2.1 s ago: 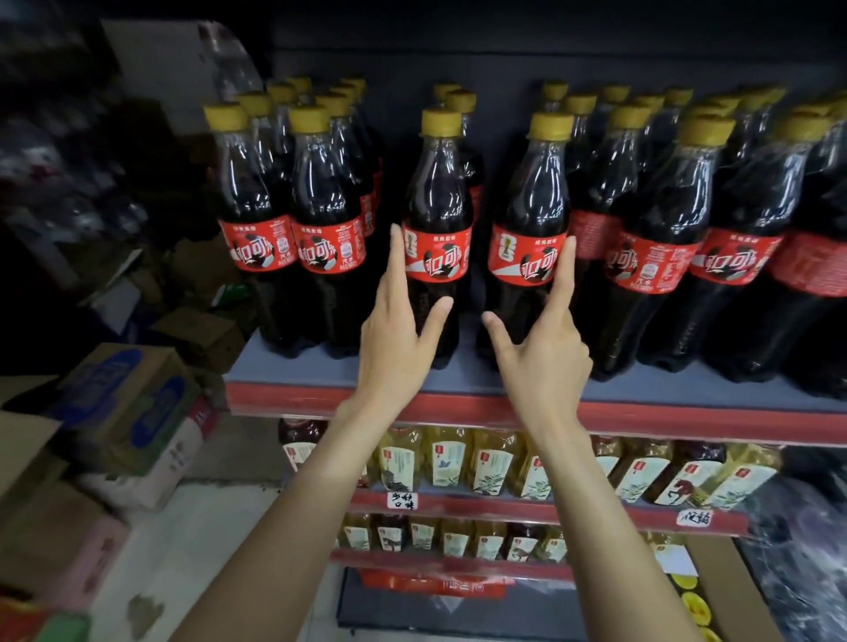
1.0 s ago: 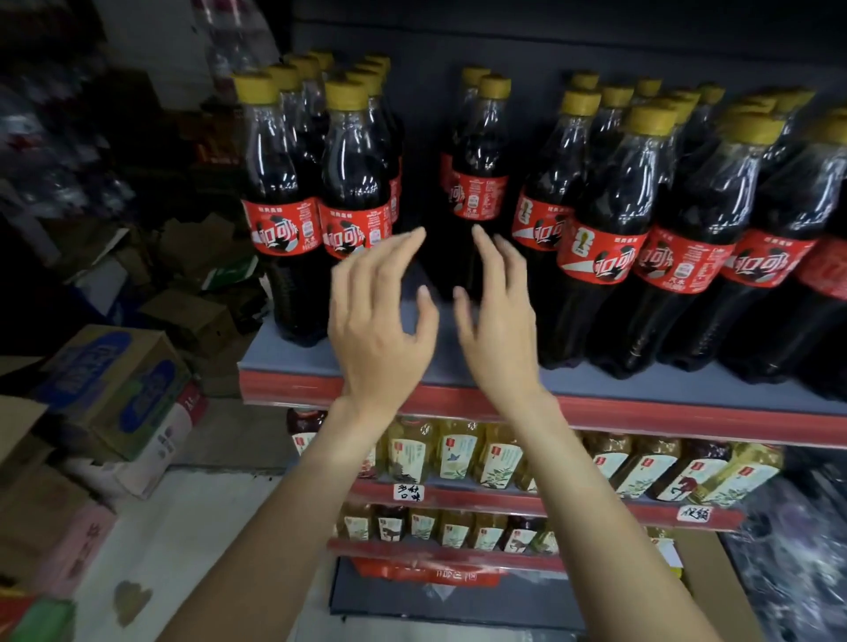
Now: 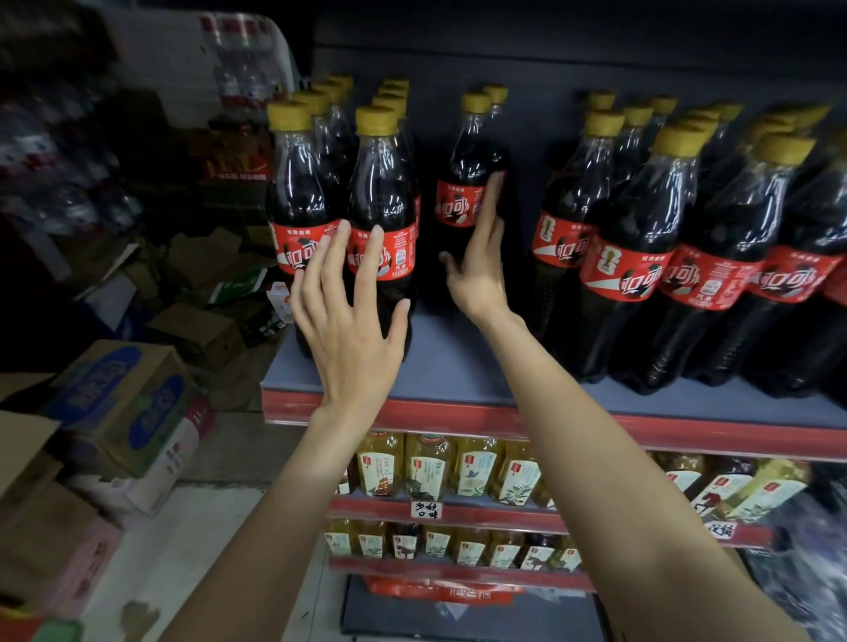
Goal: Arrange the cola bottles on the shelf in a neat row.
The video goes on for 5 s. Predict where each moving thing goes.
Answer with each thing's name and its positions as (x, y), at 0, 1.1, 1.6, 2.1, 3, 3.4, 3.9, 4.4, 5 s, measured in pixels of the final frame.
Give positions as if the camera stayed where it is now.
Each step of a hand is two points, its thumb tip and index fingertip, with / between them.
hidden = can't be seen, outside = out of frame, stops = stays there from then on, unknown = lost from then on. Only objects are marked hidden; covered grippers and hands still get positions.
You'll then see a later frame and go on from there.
cola bottle with yellow cap: (564, 240) (564, 240) (564, 240) (564, 240) (478, 215) (454, 201) (443, 201) stops
cola bottle with yellow cap: (462, 204) (444, 180) (443, 181) (443, 181) (443, 181) hidden hidden hidden hidden
cola bottle with yellow cap: (499, 161) (499, 161) (499, 161) (499, 161) (499, 161) (499, 161) (498, 189) (495, 192) (472, 223)
left hand: (400, 290)/(367, 229) (399, 290)/(365, 231) (398, 292)/(368, 234) (524, 278)/(492, 213) (435, 286)/(447, 236) (397, 287)/(368, 218) (397, 287)/(373, 217) stops
right hand: (453, 258)/(494, 179) (449, 233)/(475, 165) (479, 252)/(489, 183) (575, 327)/(568, 294) (455, 274)/(504, 197) (431, 255)/(475, 187) (485, 249)/(522, 195) (472, 244)/(514, 213) (435, 266)/(524, 193)

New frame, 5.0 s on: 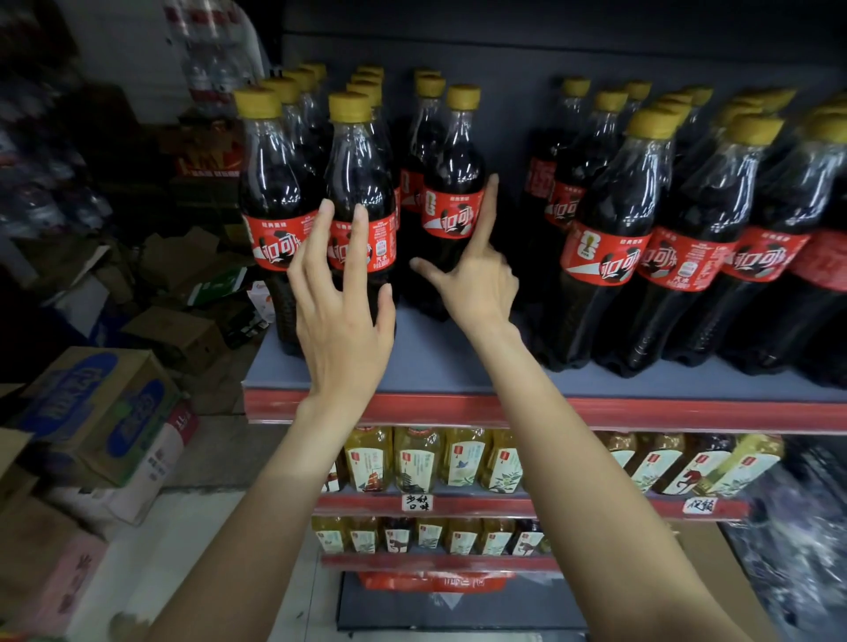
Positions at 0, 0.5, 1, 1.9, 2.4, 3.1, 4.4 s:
cola bottle with yellow cap: (603, 254) (603, 254) (603, 254) (441, 247) (432, 244) stops
cola bottle with yellow cap: (453, 212) (427, 213) (447, 203) (447, 203) hidden hidden hidden
cola bottle with yellow cap: (684, 259) (684, 259) (684, 259) (684, 259) (684, 259) (577, 256) (479, 173)
left hand: (382, 280)/(355, 211) (382, 281)/(354, 209) (565, 304)/(521, 236) (457, 311)/(419, 249) (561, 302)/(562, 254) (563, 298)/(534, 237) (445, 286)/(422, 229)
right hand: (417, 258)/(504, 182) (390, 263)/(479, 178) (593, 332)/(624, 290) (430, 314)/(480, 234) (632, 308)/(662, 282) (538, 327)/(608, 235) (467, 239)/(488, 182)

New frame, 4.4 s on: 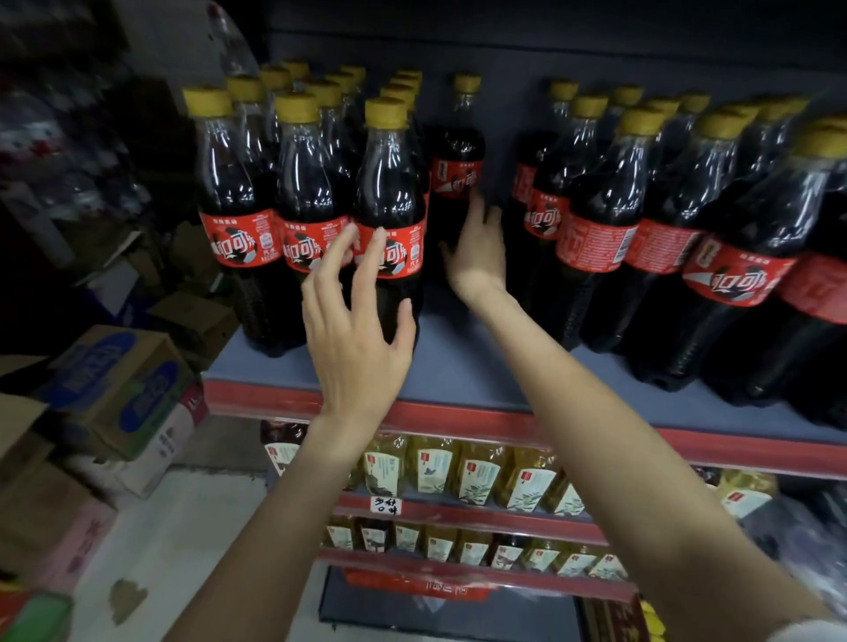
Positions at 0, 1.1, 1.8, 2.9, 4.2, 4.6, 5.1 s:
cola bottle with yellow cap: (545, 213) (481, 208) (461, 196) (465, 200) hidden hidden hidden
cola bottle with yellow cap: (593, 242) (593, 242) (593, 242) (515, 236) (445, 219) stops
cola bottle with yellow cap: (658, 246) (658, 246) (658, 246) (658, 246) (658, 246) (644, 249) (524, 270)
left hand: (399, 292)/(372, 233) (488, 256)/(449, 194) (464, 241)/(438, 210) (501, 280)/(483, 241) (642, 293)/(616, 239) (642, 298)/(601, 228) (495, 300)/(490, 250)
right hand: (446, 244)/(471, 186) (491, 267)/(507, 214) (500, 206)/(480, 196) (484, 287)/(531, 240) (680, 351)/(716, 320) (671, 348)/(696, 307) (487, 321)/(511, 261)

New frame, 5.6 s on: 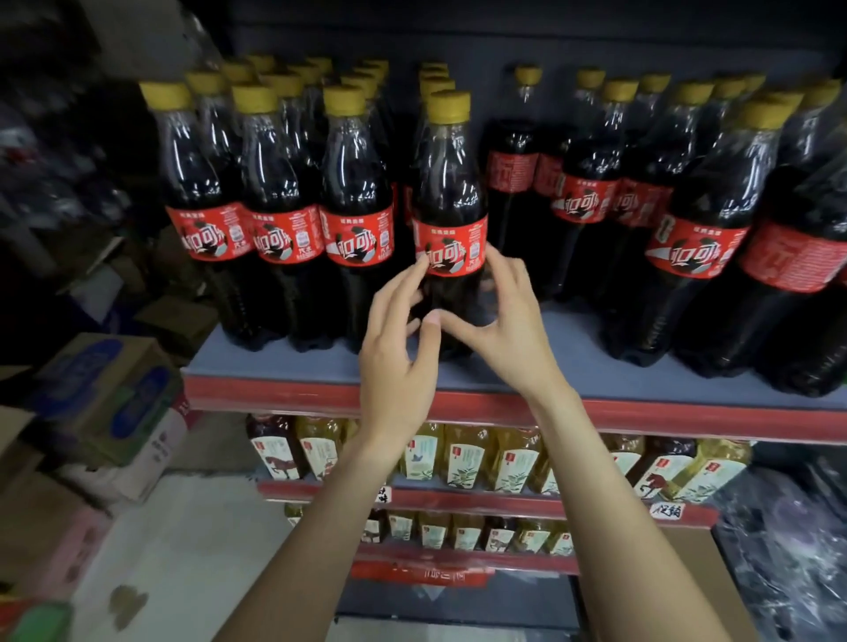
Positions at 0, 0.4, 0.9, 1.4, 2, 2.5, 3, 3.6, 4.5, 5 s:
cola bottle with yellow cap: (511, 171) (511, 171) (511, 171) (511, 171) (518, 167) (496, 194) (506, 204) (512, 207) (479, 167) (487, 168)
cola bottle with yellow cap: (450, 246) (428, 238) stops
left hand: (431, 311)/(425, 256) (415, 310)/(409, 257) (533, 257)/(535, 209) (545, 227)/(524, 184) (453, 243)/(429, 184) (454, 243)/(444, 194) (512, 272)/(456, 224) (507, 298)/(474, 234) (456, 278)/(418, 200) (455, 281)/(440, 219)
right hand: (432, 307)/(468, 242) (407, 304)/(457, 230) (563, 294)/(565, 258) (569, 303)/(571, 251) (501, 169)/(505, 126) (478, 193)/(480, 125) (500, 220)/(537, 134) (490, 267)/(532, 221) (477, 223)/(503, 155) (540, 242)/(606, 213)

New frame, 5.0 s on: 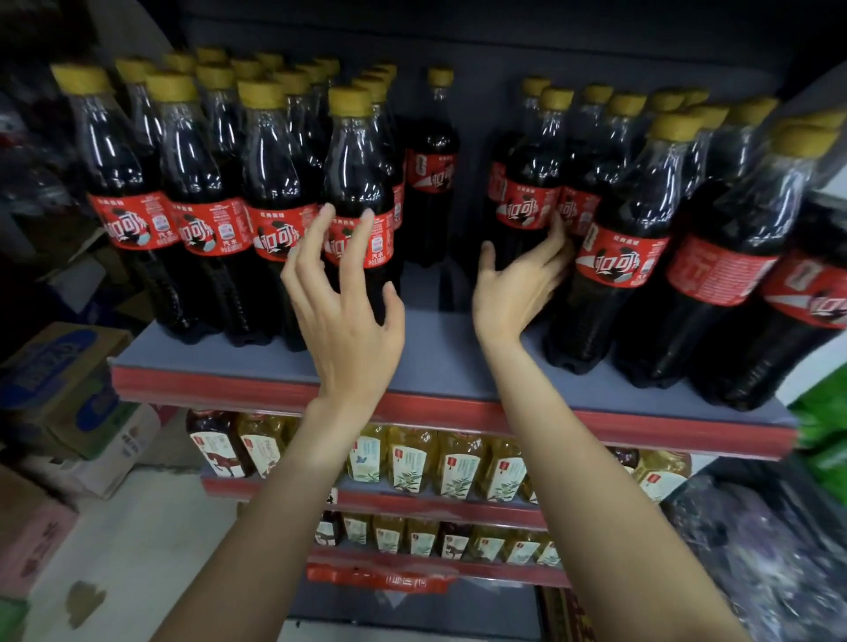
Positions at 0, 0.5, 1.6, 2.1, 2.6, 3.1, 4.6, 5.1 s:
cola bottle with yellow cap: (527, 205) (526, 204) (448, 188) (448, 188) hidden hidden hidden hidden
cola bottle with yellow cap: (619, 255) (619, 255) (619, 255) (610, 256) (451, 219) (438, 211) (471, 190) hidden
cola bottle with yellow cap: (578, 210) (578, 210) (578, 210) (578, 210) (578, 210) (578, 210) (434, 241) (431, 240)
left hand: (383, 279)/(362, 216) (534, 221)/(498, 167) (486, 235)/(485, 200) (600, 299)/(571, 225) (458, 271)/(424, 222) (463, 268)/(438, 223) (425, 283)/(402, 233) (418, 290)/(402, 235)
right hand: (486, 246)/(551, 221) (497, 262)/(551, 211) (510, 265)/(499, 234) (572, 322)/(653, 263) (434, 279)/(487, 195) (450, 274)/(488, 196) (427, 295)/(470, 210) (417, 289)/(478, 213)

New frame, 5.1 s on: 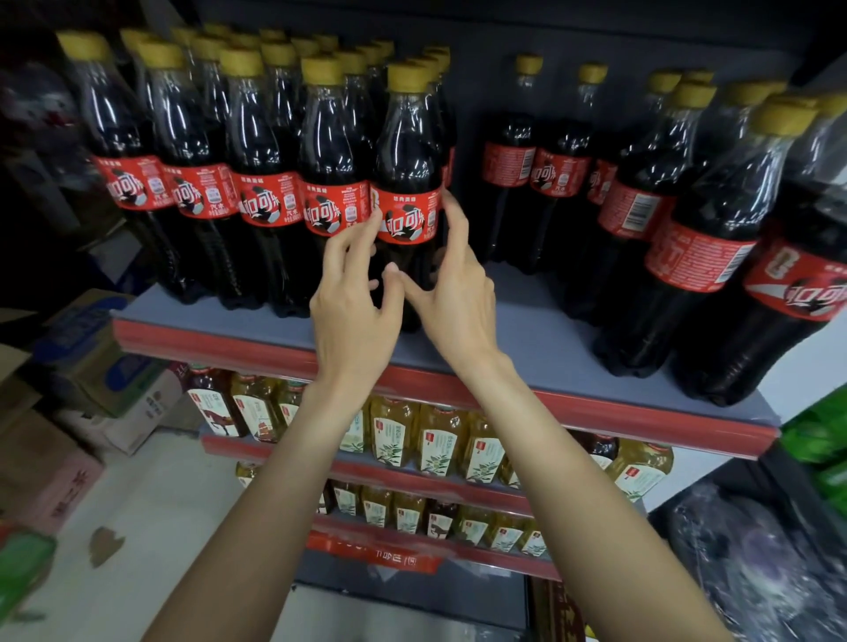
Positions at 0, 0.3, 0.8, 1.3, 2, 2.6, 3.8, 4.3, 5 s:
cola bottle with yellow cap: (507, 164) (507, 164) (513, 163) (510, 166) (517, 176) (501, 166) (480, 153) hidden hidden
cola bottle with yellow cap: (559, 172) (559, 172) (559, 172) (559, 172) (559, 172) (559, 172) (537, 182) (485, 176) (498, 170)
left hand: (387, 261)/(373, 207) (433, 261)/(431, 227) (520, 202)/(493, 142) (508, 191)/(472, 158) (506, 195)/(487, 155) (494, 239)/(473, 173) (529, 199)/(514, 159) (495, 216)/(464, 177) (591, 261)/(589, 226)
right hand: (391, 262)/(453, 189) (486, 248)/(495, 210) (527, 258)/(552, 189) (491, 226)/(529, 177) (493, 217)/(534, 169) (481, 211)/(539, 147) (513, 241)/(571, 176) (478, 230)/(516, 160) (670, 299)/(660, 274)

